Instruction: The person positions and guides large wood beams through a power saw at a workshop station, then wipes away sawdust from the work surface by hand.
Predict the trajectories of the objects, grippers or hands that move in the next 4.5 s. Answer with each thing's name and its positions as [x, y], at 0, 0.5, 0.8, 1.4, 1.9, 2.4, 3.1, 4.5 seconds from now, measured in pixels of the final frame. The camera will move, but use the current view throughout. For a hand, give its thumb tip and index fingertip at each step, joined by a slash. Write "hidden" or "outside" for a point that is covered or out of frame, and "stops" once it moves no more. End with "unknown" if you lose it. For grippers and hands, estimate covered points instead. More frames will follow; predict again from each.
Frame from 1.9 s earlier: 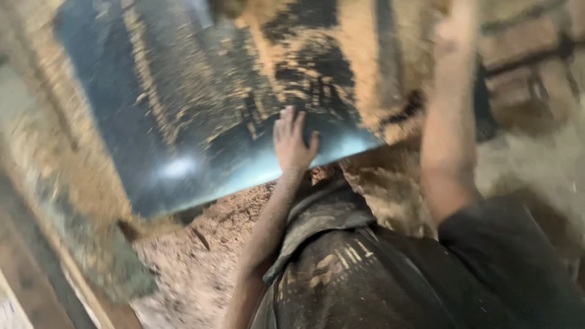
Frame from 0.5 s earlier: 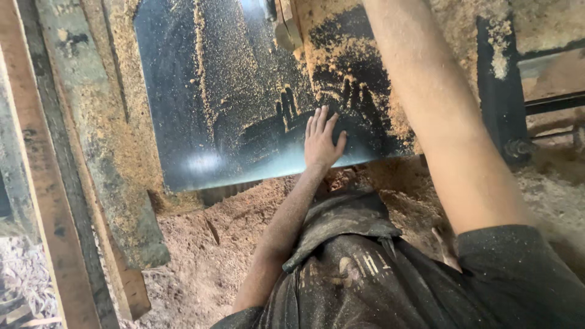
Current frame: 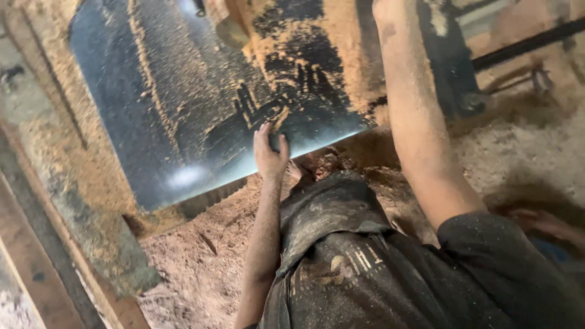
wooden plank with bark edge: [222, 20] [222, 20] [222, 20] [204, 34] [223, 31] [229, 37] [237, 62] [245, 106]
wooden plank with black marks: [236, 18] [236, 18] [236, 18] [214, 32] [231, 28] [237, 32] [245, 59] [256, 104]
left hand: [280, 136]/[268, 123] [276, 136]/[267, 125] [268, 130]/[263, 121] unknown

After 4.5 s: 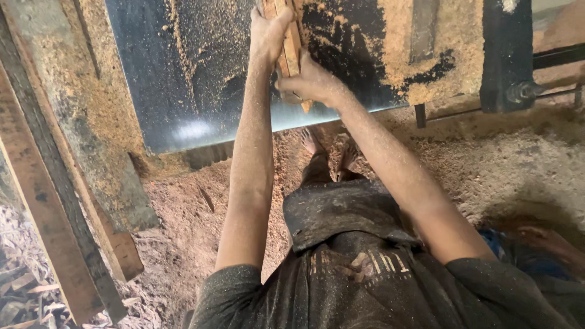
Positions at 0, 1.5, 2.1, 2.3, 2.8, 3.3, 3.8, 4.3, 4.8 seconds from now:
wooden plank with bark edge: [281, 44] [287, 97] [292, 116] [294, 121] [294, 127] [297, 137] [300, 152] [304, 167] [306, 186]
wooden plank with black marks: [292, 44] [300, 98] [305, 117] [306, 122] [307, 127] [309, 137] [312, 151] [316, 166] [318, 185]
left hand: [289, 18]/[261, 7] [301, 81]/[272, 64] [306, 103]/[276, 84] [308, 111]/[279, 92] [310, 123]/[280, 106] [292, 132]/[306, 123] [295, 149]/[304, 137] [299, 165]/[304, 150] [302, 192]/[311, 175]
right hand: [277, 89]/[293, 47] [289, 145]/[307, 97] [303, 151]/[314, 114] [328, 117]/[309, 128] [321, 124]/[294, 126] [325, 137]/[298, 143] [325, 151]/[300, 155] [330, 167]/[305, 167] [329, 186]/[306, 186]

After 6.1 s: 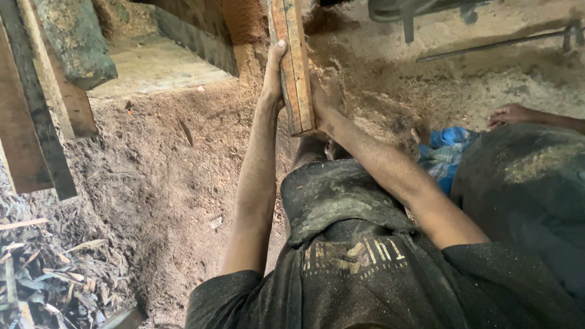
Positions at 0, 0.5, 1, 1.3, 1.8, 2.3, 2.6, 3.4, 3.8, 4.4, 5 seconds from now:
wooden plank with bark edge: [287, 68] [291, 84] [295, 98] [294, 108] [293, 127] [295, 134] [295, 145] [306, 171] [312, 187] [315, 203] [313, 223]
wooden plank with black marks: [300, 67] [304, 82] [308, 98] [307, 107] [306, 128] [307, 135] [309, 146] [318, 171] [323, 185] [327, 201] [324, 222]
left hand: [279, 46]/[287, 45] [284, 65]/[290, 59] [289, 87]/[293, 80] [290, 102]/[294, 94] [289, 129]/[298, 120] [292, 147]/[304, 137] [295, 158]/[313, 149] [304, 182]/[316, 167] [307, 189]/[312, 170] [312, 211]/[307, 181] [310, 233]/[307, 202]
right hand: [314, 71]/[289, 82] [317, 86]/[292, 94] [321, 106]/[298, 113] [320, 117]/[297, 124] [324, 142]/[297, 145] [320, 151]/[298, 153] [323, 157]/[300, 161] [331, 170]/[309, 171] [334, 187]/[311, 190] [335, 207]/[312, 210] [337, 228]/[312, 227]

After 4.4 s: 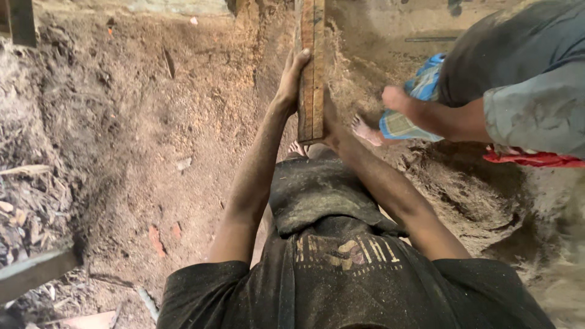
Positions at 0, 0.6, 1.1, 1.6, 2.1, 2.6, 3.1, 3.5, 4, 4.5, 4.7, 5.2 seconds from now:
wooden plank with bark edge: [306, 70] [300, 89] [299, 108] [302, 123] [303, 145] [301, 170] [309, 202] [348, 215] [355, 166] outside outside outside
wooden plank with black marks: [318, 69] [313, 92] [311, 114] [317, 132] [319, 156] [315, 185] [318, 207] [414, 188] [488, 194] [454, 41] outside outside
left hand: [306, 53]/[302, 46] [300, 76]/[298, 67] [298, 102]/[295, 91] [303, 121]/[305, 114] [305, 150]/[303, 136] [301, 179]/[301, 162] [316, 241]/[302, 212] [357, 255]/[342, 225] [365, 200]/[345, 175] [322, 29]/[305, 30] outside outside
right hand: [324, 83]/[299, 92] [323, 102]/[297, 108] [320, 123]/[295, 126] [325, 140]/[300, 142] [324, 158]/[301, 158] [324, 189]/[300, 185] [332, 232]/[311, 233] [437, 261]/[422, 249] [424, 221]/[425, 207] [317, 110]/[332, 65] [294, 27]/outside outside

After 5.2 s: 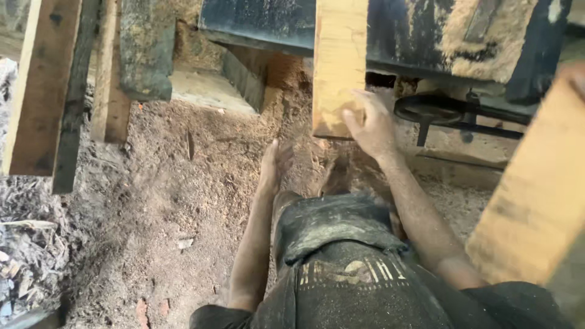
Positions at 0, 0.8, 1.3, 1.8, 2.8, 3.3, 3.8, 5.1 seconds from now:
wooden plank with bark edge: [339, 69] [321, 35] [318, 42] [323, 34] [322, 20] hidden hidden hidden
flat pointed metal blade: [482, 18] [482, 18] [482, 18] [482, 18] [482, 18] [482, 18] outside outside
left hand: [274, 137]/[279, 135] [307, 123]/[305, 117] [306, 122]/[306, 111] [312, 110]/[310, 111] [311, 85]/[298, 70] [313, 100]/[303, 81] [289, 108]/[284, 93] [307, 115]/[307, 102]
right hand: [347, 113]/[354, 91] [329, 128]/[335, 110] [329, 130]/[336, 112] [328, 126]/[335, 101] [324, 116]/[330, 93] [427, 61]/[437, 54] [395, 27]/[400, 30] [410, 58]/[417, 50]

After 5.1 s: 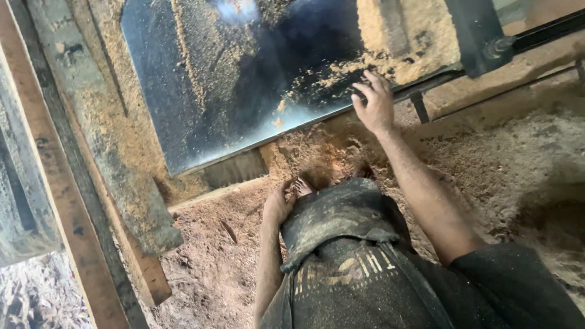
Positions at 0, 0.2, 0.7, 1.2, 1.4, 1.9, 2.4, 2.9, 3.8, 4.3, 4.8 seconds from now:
left hand: [296, 195]/[290, 181] [303, 205]/[297, 191] [300, 191]/[293, 180] [289, 141]/[270, 126] [294, 144]/[268, 123] [284, 141]/[268, 124] [290, 141]/[268, 126] [287, 140]/[267, 128] [276, 105]/[264, 101] stops
right hand: [352, 97]/[354, 86] [350, 100]/[354, 87] [351, 100]/[353, 88] [353, 100]/[355, 86] [347, 92]/[351, 67] [301, 136]/[293, 121] [348, 93]/[345, 76] [347, 93]/[345, 77] [337, 76]/[335, 63] stops

